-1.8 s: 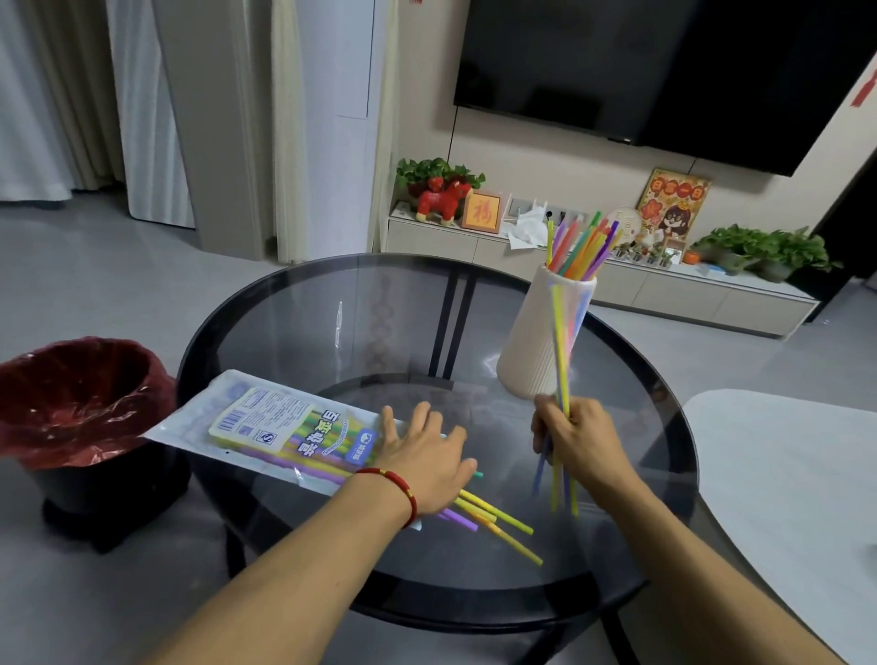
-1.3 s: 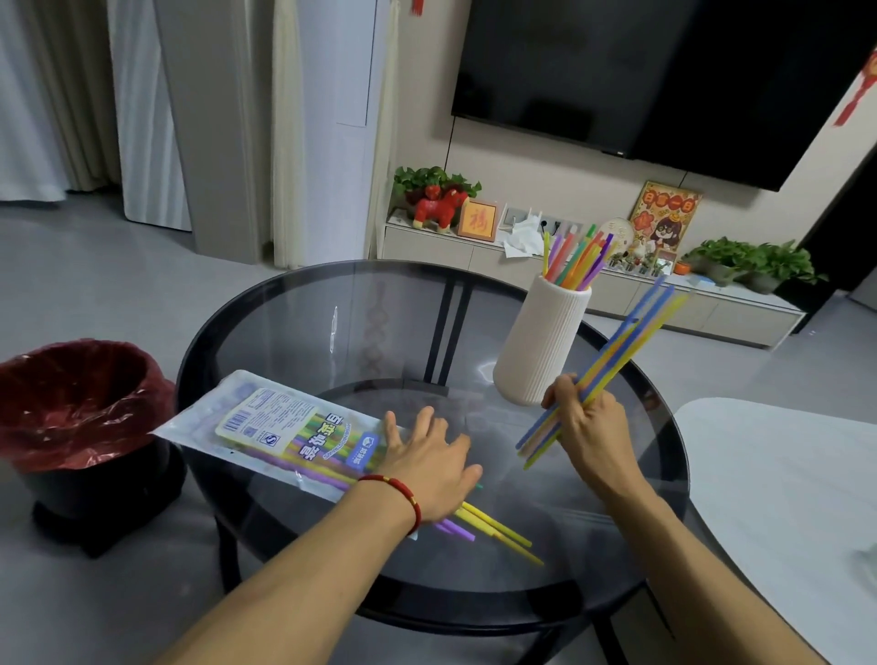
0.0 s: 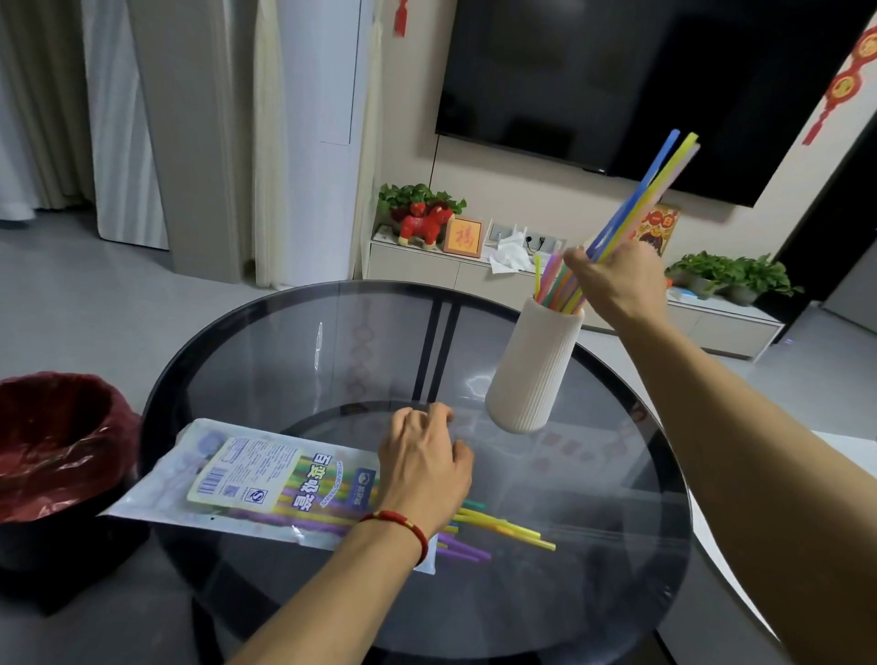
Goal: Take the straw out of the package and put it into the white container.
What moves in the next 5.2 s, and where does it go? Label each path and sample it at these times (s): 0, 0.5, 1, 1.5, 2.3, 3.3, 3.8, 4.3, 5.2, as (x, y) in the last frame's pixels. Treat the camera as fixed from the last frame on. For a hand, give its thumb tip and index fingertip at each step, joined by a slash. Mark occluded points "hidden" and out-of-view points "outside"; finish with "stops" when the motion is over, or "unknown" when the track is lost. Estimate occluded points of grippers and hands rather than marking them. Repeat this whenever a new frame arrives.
clear plastic straw package: (274, 485) (274, 485) (274, 485) (274, 485) (299, 505) (287, 464) (312, 459) (286, 482) (255, 488)
bunch of blue and yellow straws: (619, 228) (578, 267) hidden hidden hidden hidden hidden hidden hidden
bunch of mostly yellow and purple straws: (473, 528) (473, 528) (473, 528) (473, 528) (490, 521) (476, 512) (492, 516) (545, 511) (692, 401)
left hand: (457, 433)/(450, 411) (456, 435)/(448, 409) (462, 462)/(442, 415) (410, 570)/(432, 434) (413, 530)/(456, 417) (384, 503)/(457, 403) (402, 495)/(470, 407) (441, 543)/(453, 421) (440, 502)/(465, 462)
right hand: (576, 250)/(595, 284) (598, 225)/(641, 149) (585, 250)/(582, 231) (503, 543)/(503, 509) (480, 468)/(470, 490) (467, 482)/(464, 488) (474, 481)/(469, 489) (575, 460)/(565, 455) (592, 376)/(584, 404)

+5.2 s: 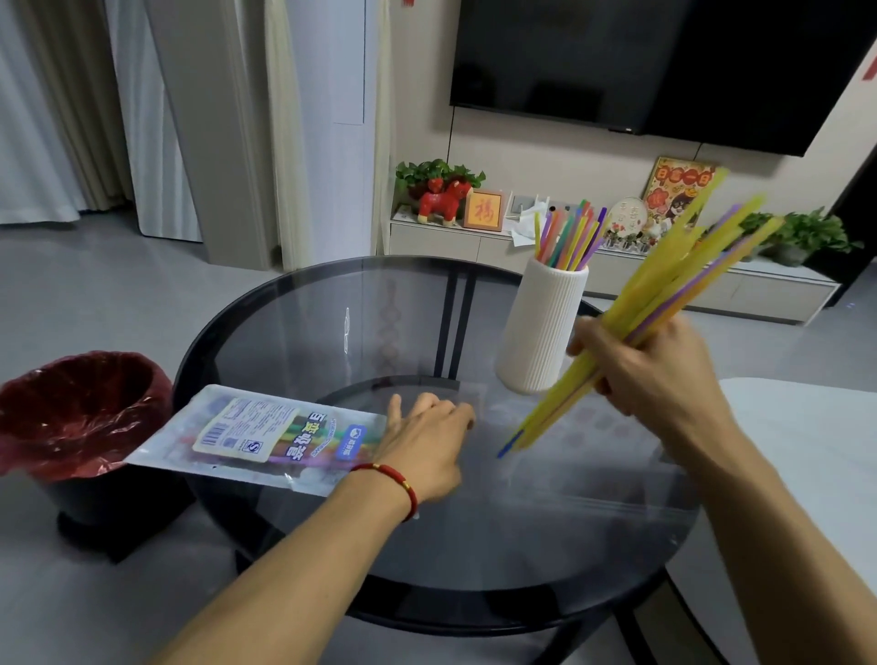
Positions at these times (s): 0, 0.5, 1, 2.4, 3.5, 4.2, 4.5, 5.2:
bunch of mostly yellow and purple straws: (641, 315) (586, 367) (707, 308) (650, 154) (586, 160) (559, 274) (563, 263) hidden
left hand: (444, 455)/(469, 418) (456, 459)/(466, 438) (471, 396)/(484, 372) (474, 398)/(486, 362) (574, 271)/(539, 267) (598, 298)/(556, 275) (588, 324)/(552, 287) (407, 544)/(404, 419)
right hand: (585, 324)/(577, 352) (544, 392)/(551, 409) (615, 302)/(600, 321) (602, 192)/(605, 210) (547, 201)/(567, 230) (537, 201)/(540, 233) (586, 168)/(558, 189) (497, 434)/(487, 448)

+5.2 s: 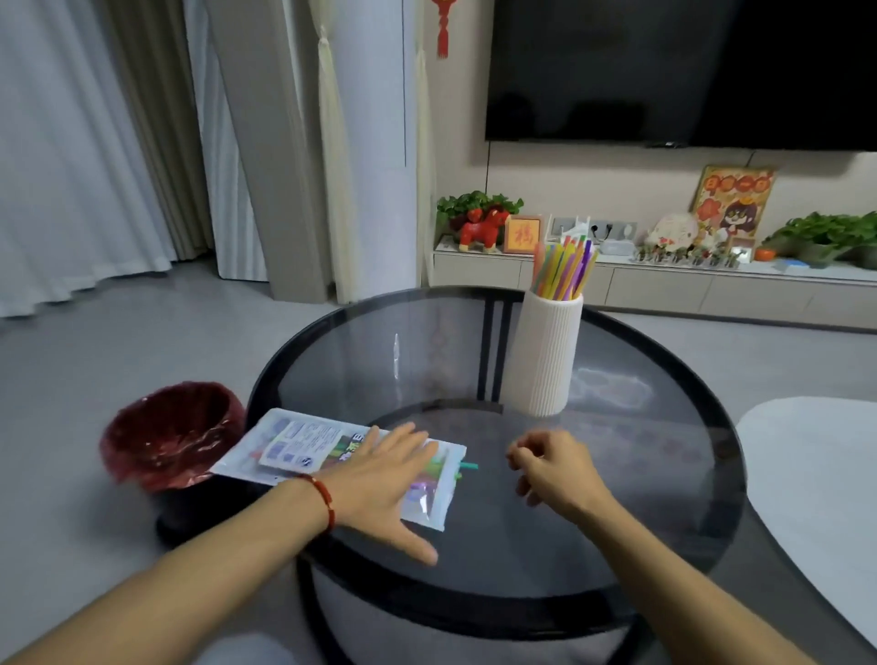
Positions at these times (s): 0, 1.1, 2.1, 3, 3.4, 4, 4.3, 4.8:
clear plastic straw package: (340, 463) (373, 344) (343, 429) stops
bunch of green, pink and purple straws: (428, 473) (476, 441) (690, 444) (615, 403) (730, 363) (641, 211) (601, 216) (577, 268)
left hand: (435, 550)/(435, 438) (421, 430)/(511, 370) (615, 463)/(588, 490) (523, 415)/(519, 386) (594, 312)/(537, 271) (584, 320)/(556, 293) stops
right hand: (521, 453)/(512, 465) (482, 438)/(472, 433) (757, 414)/(737, 402) (579, 405)/(592, 435) (689, 341)/(667, 353) (606, 232)/(599, 265) (575, 225)/(588, 243) (571, 238)/(561, 220)

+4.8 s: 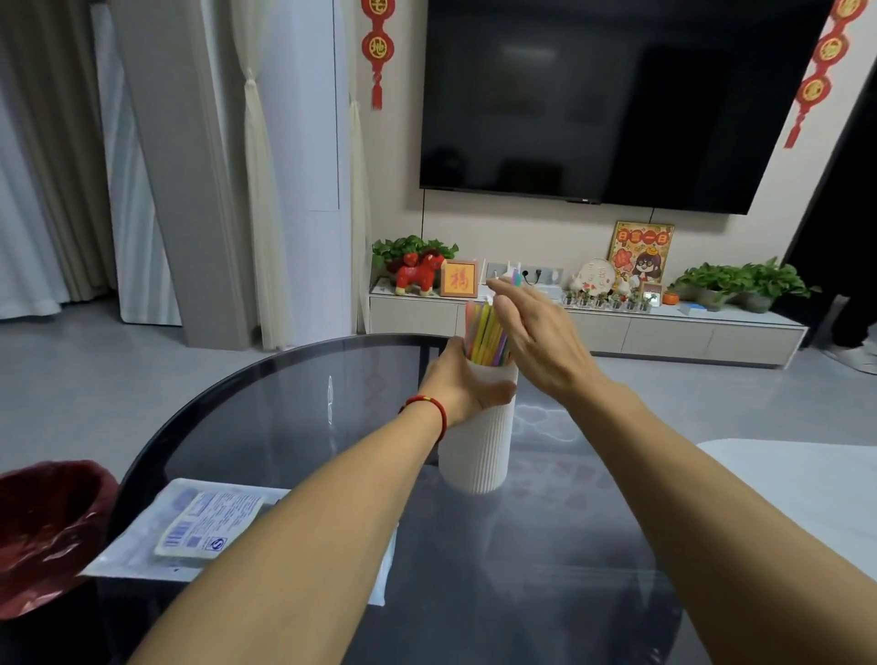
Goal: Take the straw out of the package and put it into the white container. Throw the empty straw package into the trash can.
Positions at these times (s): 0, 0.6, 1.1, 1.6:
clear plastic straw package: (233, 532) (233, 532) (212, 558) outside
left hand: (517, 381)/(485, 351) (506, 378)/(447, 344) (183, 626)/(134, 619) outside
right hand: (499, 297)/(489, 276) (495, 304)/(488, 289) (347, 512)/(363, 512) (89, 555)/(104, 588)

